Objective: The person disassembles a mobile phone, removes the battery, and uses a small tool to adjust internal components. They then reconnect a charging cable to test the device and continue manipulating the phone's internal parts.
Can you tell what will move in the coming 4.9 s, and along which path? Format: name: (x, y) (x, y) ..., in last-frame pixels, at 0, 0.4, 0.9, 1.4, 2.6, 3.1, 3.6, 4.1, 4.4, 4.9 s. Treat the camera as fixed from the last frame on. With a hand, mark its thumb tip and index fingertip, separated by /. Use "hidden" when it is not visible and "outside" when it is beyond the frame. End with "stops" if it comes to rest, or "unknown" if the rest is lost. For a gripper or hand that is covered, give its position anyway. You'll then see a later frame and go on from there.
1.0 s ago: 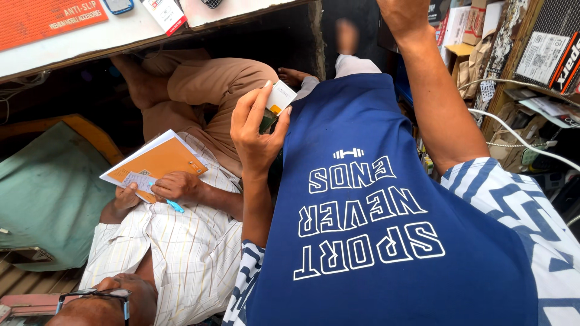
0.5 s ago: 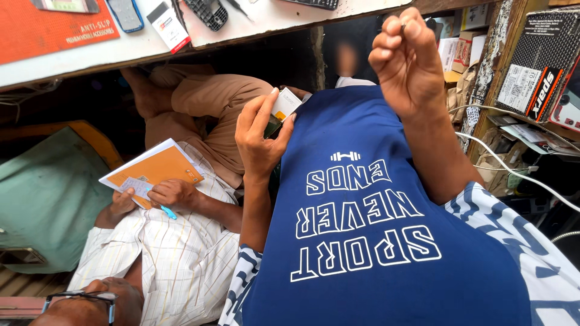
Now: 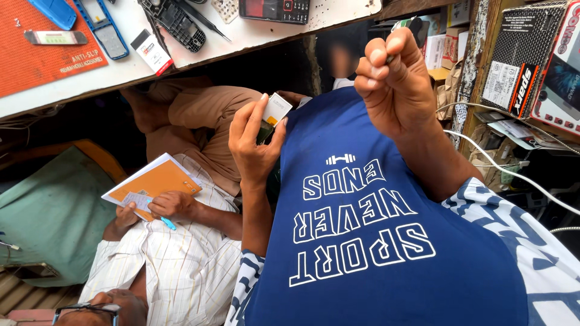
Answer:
green phone circuit board: (268, 123) (269, 121) (270, 121) (269, 122) (270, 122) (247, 133) (241, 134) (238, 134) (237, 133) (231, 134)
tiny dark phone component: (390, 59) (391, 81) (391, 84) (391, 88) (394, 87) (377, 68) (377, 63) (376, 63) (376, 61) (316, 127)
left hand: (284, 119)/(265, 95) (285, 118)/(266, 93) (285, 118)/(266, 93) (285, 118)/(267, 94) (287, 123)/(267, 97) (220, 135)/(252, 103) (209, 135)/(242, 100) (205, 136)/(238, 99) (204, 136)/(237, 97) (199, 139)/(231, 99)
right hand: (399, 61)/(398, 57) (398, 83)/(399, 73) (399, 85)/(399, 80) (397, 89)/(399, 81) (400, 86)/(401, 79) (384, 69)/(385, 64) (383, 67)/(383, 62) (382, 66)/(381, 61) (380, 65)/(379, 63) (321, 118)/(320, 117)

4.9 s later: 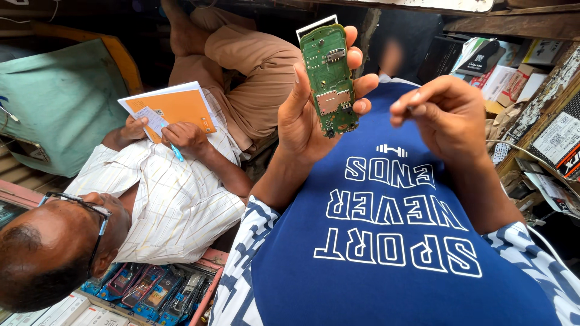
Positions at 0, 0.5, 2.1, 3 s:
green phone circuit board: (329, 78) (334, 72) (291, 72) (273, 75)
purple toothbrush: hidden hidden outside (367, 105)
left hand: (296, 68)/(347, 40) (306, 69)/(341, 35) (262, 84)/(280, 39) (240, 81)/(263, 35)
right hand: (420, 103)/(419, 102) (453, 2)/outside outside (389, 122)/(374, 107)

